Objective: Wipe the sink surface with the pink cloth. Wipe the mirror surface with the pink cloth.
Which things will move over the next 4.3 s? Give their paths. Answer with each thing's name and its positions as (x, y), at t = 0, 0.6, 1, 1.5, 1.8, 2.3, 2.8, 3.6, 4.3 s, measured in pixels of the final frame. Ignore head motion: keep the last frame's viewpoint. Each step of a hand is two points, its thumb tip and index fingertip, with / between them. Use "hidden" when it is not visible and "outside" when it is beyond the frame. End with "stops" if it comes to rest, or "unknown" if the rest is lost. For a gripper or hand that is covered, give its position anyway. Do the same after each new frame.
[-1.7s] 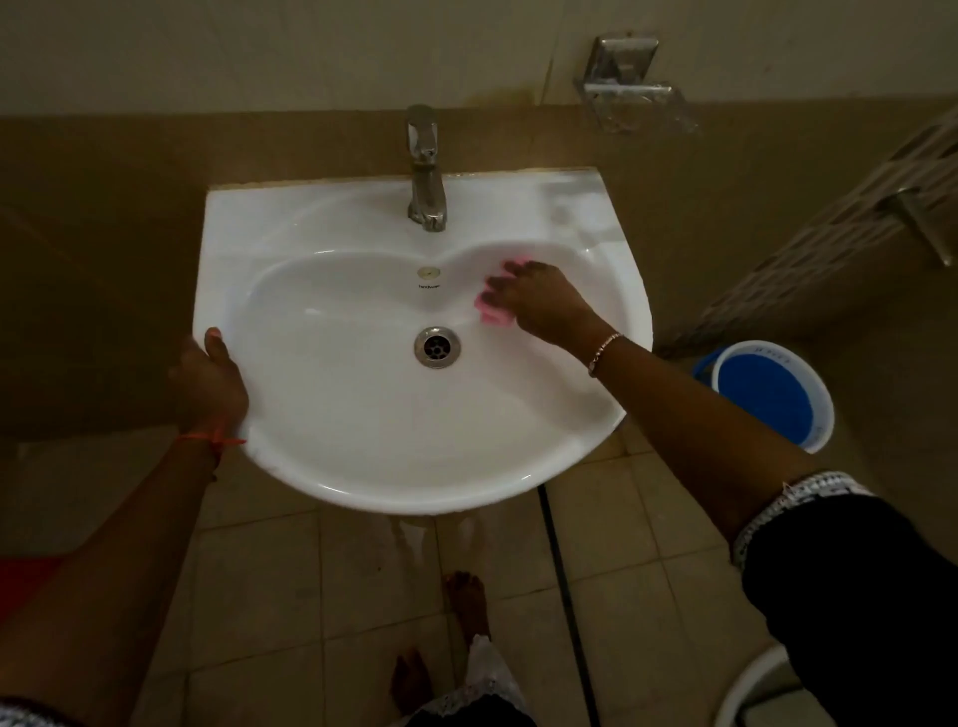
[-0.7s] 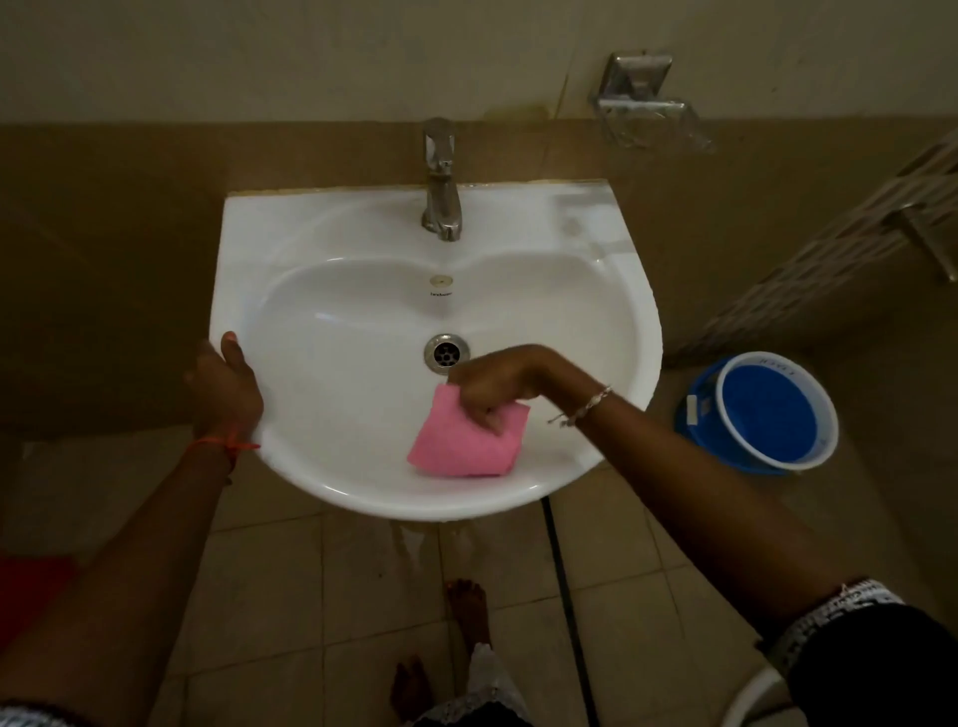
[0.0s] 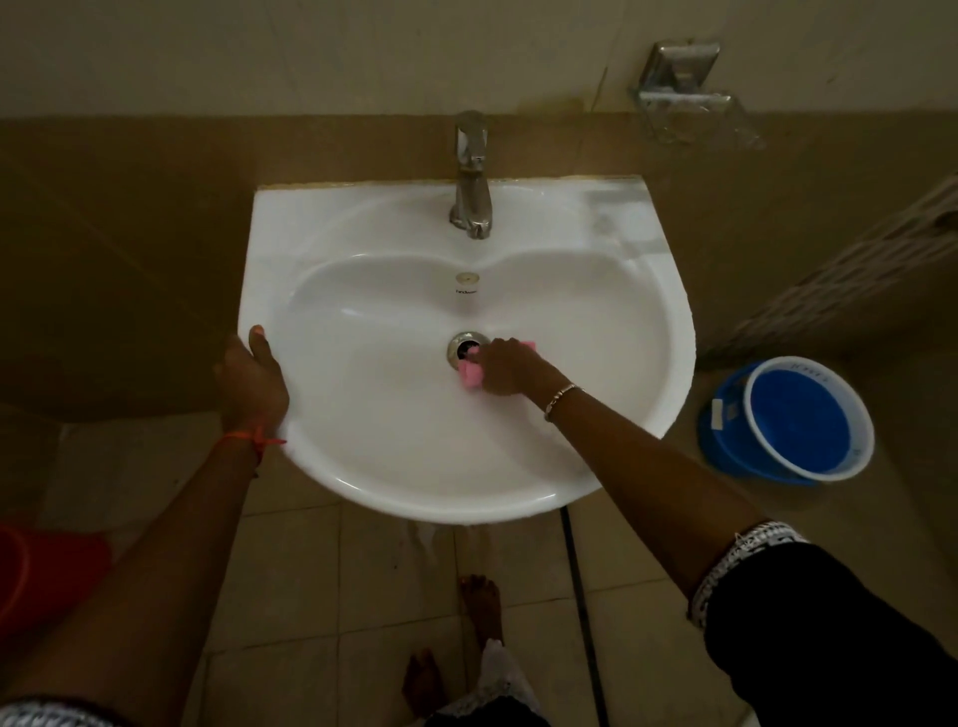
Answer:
pink cloth: (488, 366) (471, 463) (562, 445) (535, 280) outside hidden hidden hidden hidden
left hand: (251, 325)/(237, 329) (251, 328)/(237, 331) (255, 333)/(217, 325) (427, 194)/(438, 230) outside unknown
right hand: (471, 370)/(478, 366) (486, 442)/(477, 463) (556, 405)/(563, 421) (577, 272)/(532, 267) outside unknown

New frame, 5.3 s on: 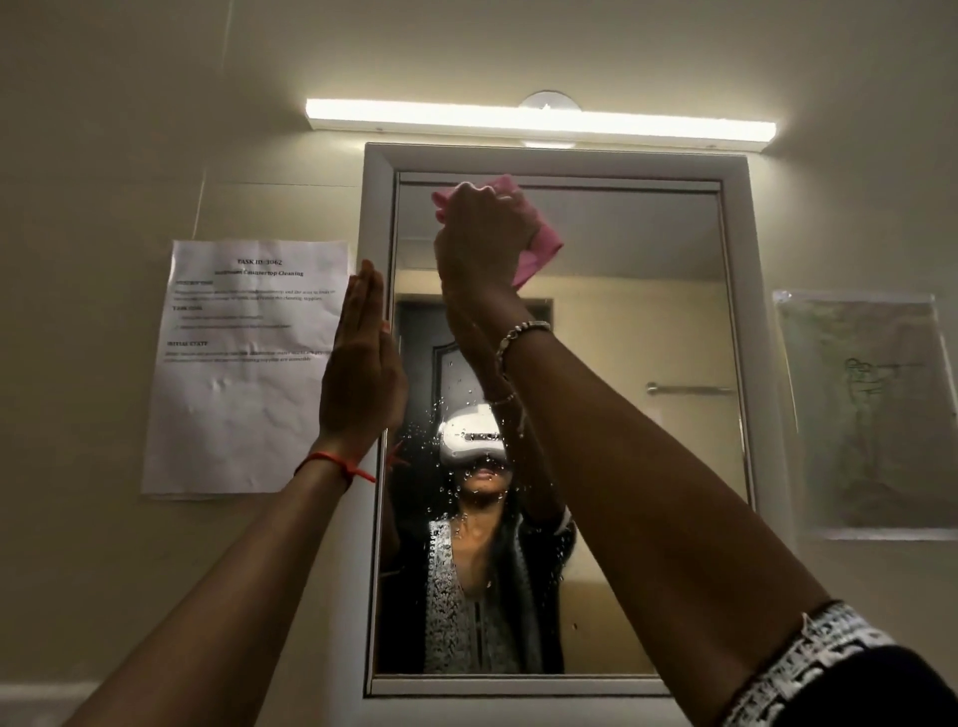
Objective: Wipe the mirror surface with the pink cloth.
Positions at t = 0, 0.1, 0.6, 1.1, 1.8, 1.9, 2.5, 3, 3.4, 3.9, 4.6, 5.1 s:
pink cloth: (501, 229) (466, 230) (451, 274) (631, 283) (650, 325) (624, 320) (424, 308) (478, 353) (616, 365) (684, 386) (467, 368) (428, 439)
left hand: (381, 319)/(369, 265) (381, 320)/(369, 266) (361, 322)/(345, 274) (363, 320)/(348, 275) (364, 326)/(346, 281) (363, 326)/(346, 280) (359, 320)/(356, 298) (375, 317)/(346, 281) (371, 324)/(340, 284) (364, 341)/(340, 307) (356, 355)/(342, 319) (349, 356)/(347, 324)
right hand: (454, 189)/(467, 206) (420, 200)/(435, 212) (434, 300)/(405, 252) (611, 308)/(596, 265) (631, 283)/(647, 291) (604, 279)/(619, 285) (368, 289)/(384, 284) (482, 399)/(443, 366) (610, 402)/(590, 367) (689, 370)/(684, 372) (442, 361)/(436, 365) (408, 499)/(405, 443)

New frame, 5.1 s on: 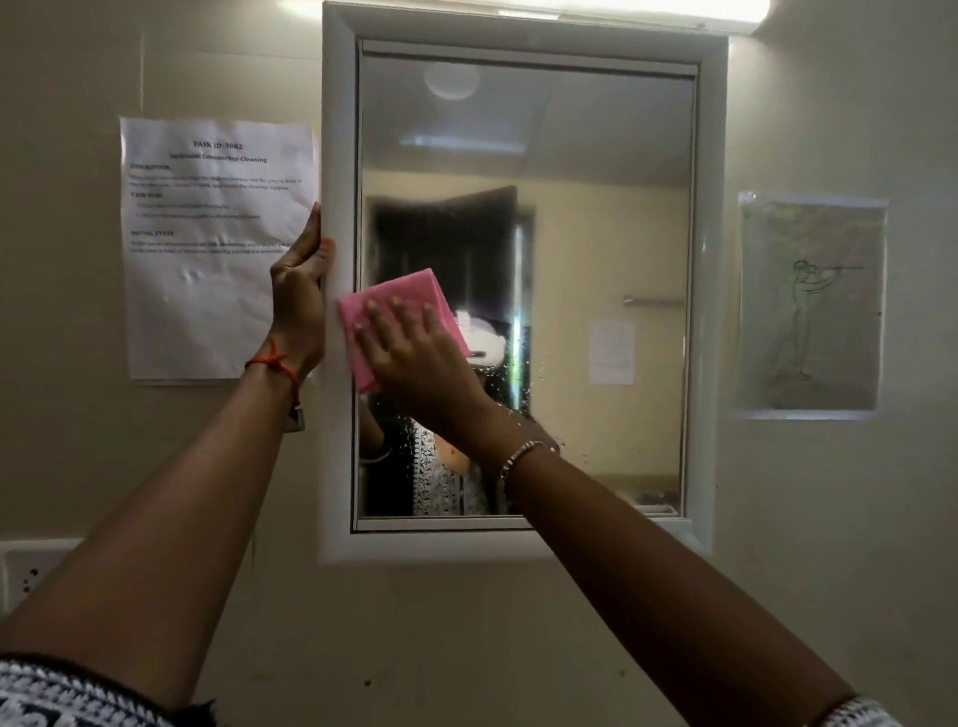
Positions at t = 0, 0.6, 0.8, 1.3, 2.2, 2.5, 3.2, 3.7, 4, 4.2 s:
pink cloth: (401, 327) (582, 333) (652, 338) (592, 365) (402, 414) (472, 425) (658, 419) (574, 436) (482, 423) (417, 427)
left hand: (320, 244)/(316, 213) (343, 261)/(309, 223) (345, 268)/(309, 228) (346, 278)/(311, 241) (340, 284)/(315, 251) (340, 290)/(312, 265) (339, 312)/(313, 288) (340, 321)/(316, 297) stops
right hand: (384, 380)/(379, 331) (576, 382)/(561, 331) (622, 366)/(630, 322) (572, 360)/(600, 340) (381, 450)/(372, 414) (477, 453)/(443, 425) (621, 414)/(643, 397) (558, 436)/(581, 412) (428, 453)/(464, 413) (365, 474)/(402, 419)

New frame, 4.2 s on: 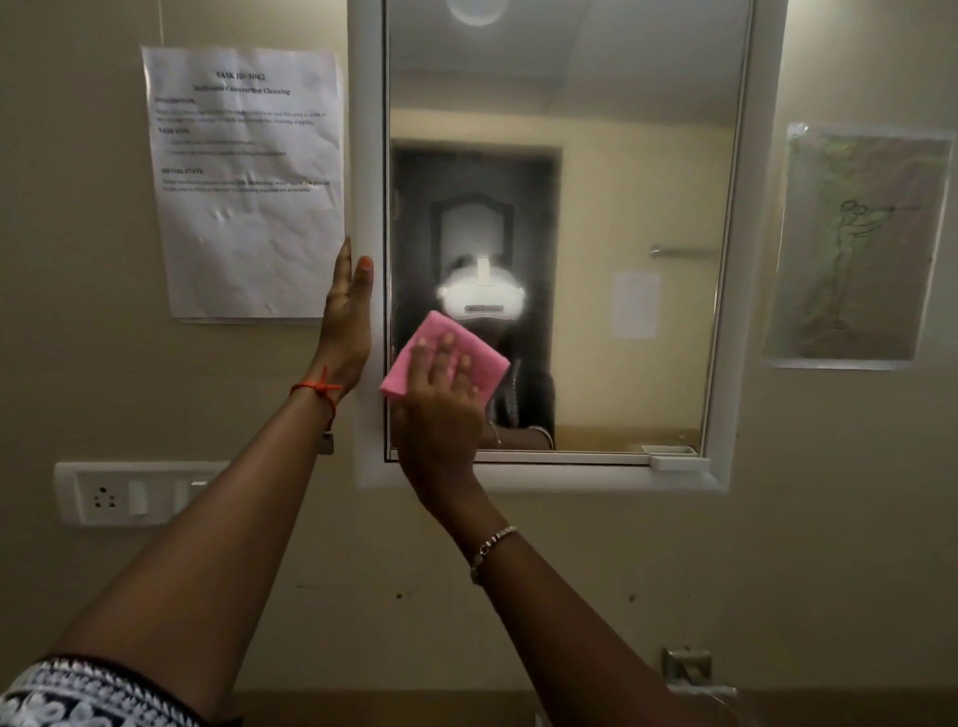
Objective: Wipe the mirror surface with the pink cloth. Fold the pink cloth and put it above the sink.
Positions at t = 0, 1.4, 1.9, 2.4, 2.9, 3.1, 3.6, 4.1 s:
pink cloth: (445, 366) (677, 435) (745, 495) outside outside outside (705, 718) outside
left hand: (364, 260)/(346, 235) (363, 288)/(351, 280) (334, 395)/(314, 379) (572, 687)/outside outside outside (644, 693)/(649, 687) (646, 698)/(643, 699)
right hand: (396, 409)/(430, 357) (718, 425)/(717, 424) (773, 486)/(764, 486) outside outside outside (770, 710)/(764, 703) (785, 719)/(776, 716)

